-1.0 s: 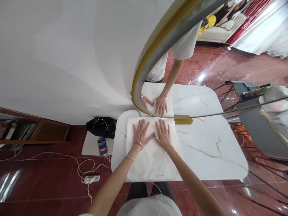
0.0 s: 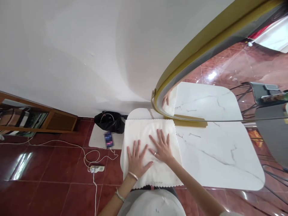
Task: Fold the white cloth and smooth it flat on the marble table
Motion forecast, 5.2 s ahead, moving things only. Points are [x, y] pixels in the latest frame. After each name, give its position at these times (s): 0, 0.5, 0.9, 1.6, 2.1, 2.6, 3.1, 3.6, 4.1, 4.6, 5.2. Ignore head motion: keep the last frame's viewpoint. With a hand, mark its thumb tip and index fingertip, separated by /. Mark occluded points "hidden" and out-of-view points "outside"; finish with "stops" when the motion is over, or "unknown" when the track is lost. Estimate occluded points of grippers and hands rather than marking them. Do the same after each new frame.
white cloth with scalloped edges: [152, 151] [149, 127] [146, 138] [159, 147] [151, 140] [154, 154] [167, 160] [173, 160] hidden outside outside
left hand: [152, 161]/[147, 145] [149, 130]/[147, 119] [138, 142]/[138, 133] [153, 151]/[152, 139] [145, 146]/[144, 135] [147, 158]/[145, 147] [149, 140]/[142, 133] [174, 140]/[172, 137] unknown
right hand: [150, 145]/[150, 134] [149, 120]/[149, 112] [144, 150]/[144, 138] [154, 162]/[156, 148] [149, 150]/[150, 138] [152, 163]/[152, 151] [169, 171]/[167, 159] [169, 169]/[166, 158] outside unknown

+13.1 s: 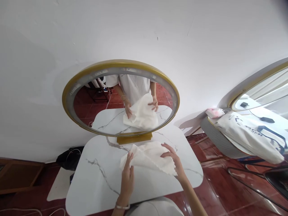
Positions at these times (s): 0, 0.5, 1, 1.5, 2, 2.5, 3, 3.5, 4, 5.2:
white cloth with scalloped edges: [148, 158] [140, 172] [138, 173] [138, 177] [138, 175] [138, 174] [138, 172] [143, 168] [140, 161] [207, 171]
left hand: [131, 164]/[131, 153] [142, 172]/[143, 166] [143, 177]/[145, 173] [143, 175]/[144, 176] [145, 177]/[146, 176] [146, 177]/[147, 177] [147, 177]/[147, 177] [138, 187]/[136, 184] [111, 164]/[112, 164] [167, 184]/[170, 186]
right hand: [162, 160]/[161, 157] [149, 170]/[150, 164] [145, 178]/[144, 172] [147, 179]/[146, 179] [147, 174]/[148, 174] [147, 173]/[150, 173] [148, 172]/[151, 172] [158, 160]/[163, 154] [178, 144]/[184, 139] [267, 182]/[267, 178]

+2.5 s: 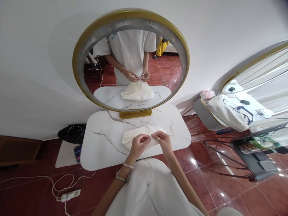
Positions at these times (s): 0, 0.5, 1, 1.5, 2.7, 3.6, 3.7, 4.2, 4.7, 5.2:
white cloth with scalloped edges: [144, 137] [143, 136] [148, 132] [147, 125] [200, 129] [170, 134] [170, 133] [168, 131] [163, 121] [167, 128]
left hand: [151, 139]/[151, 139] [151, 138]/[151, 139] [143, 146]/[141, 145] [122, 129]/[120, 130] [171, 137]/[173, 140] [151, 115]/[153, 116] [151, 115]/[153, 115] [159, 118]/[153, 112] [156, 106]/[152, 107] [160, 115]/[159, 109]
right hand: [152, 135]/[154, 136] [152, 134]/[154, 136] [164, 124]/[166, 120] [181, 110]/[186, 107] [238, 133]/[238, 132] [180, 111]/[181, 109] [179, 109]/[179, 108] [166, 119]/[164, 114] [158, 109]/[158, 104] [165, 114]/[165, 108]

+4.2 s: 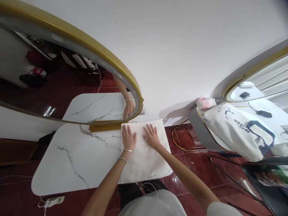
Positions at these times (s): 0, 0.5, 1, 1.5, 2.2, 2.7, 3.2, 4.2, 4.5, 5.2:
white cloth with scalloped edges: [144, 151] [143, 136] [144, 146] [145, 136] [146, 131] [146, 148] [146, 138] [141, 151] [128, 153] [122, 153]
left hand: [135, 133]/[130, 126] [136, 117]/[133, 117] [138, 129]/[139, 122] [139, 127]/[136, 120] [143, 130]/[141, 123] [146, 157]/[144, 145] [144, 150]/[141, 139] [135, 135]/[132, 127] [123, 135]/[117, 127] [130, 143]/[128, 132]
right hand: [144, 136]/[143, 128] [139, 120]/[140, 114] [146, 127]/[148, 120] [150, 125]/[152, 118] [152, 126]/[155, 119] [157, 150]/[161, 139] [155, 145]/[153, 137] [147, 163]/[143, 152] [131, 169]/[130, 155] [129, 154]/[131, 144]

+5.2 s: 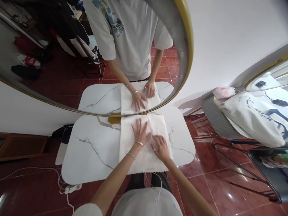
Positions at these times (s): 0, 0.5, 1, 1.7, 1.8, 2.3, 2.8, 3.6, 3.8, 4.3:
white cloth with scalloped edges: [144, 143] [124, 146] [137, 145] [105, 153] [103, 153] [101, 139] [98, 143] [98, 139] [95, 150] [103, 136]
left hand: [150, 133]/[147, 123] [126, 145]/[123, 135] [140, 153]/[138, 142] [99, 152]/[99, 144] [99, 143]/[99, 135] [101, 121]/[100, 115] [99, 130]/[97, 122] [93, 147]/[89, 136] [89, 163]/[85, 152] [98, 147]/[95, 137]
right hand: [151, 144]/[152, 135] [129, 135]/[131, 125] [142, 132]/[144, 122] [110, 138]/[111, 127] [107, 139]/[108, 128] [104, 118]/[109, 117] [103, 127]/[106, 119] [100, 131]/[99, 125] [93, 159]/[90, 148] [99, 149]/[98, 139]

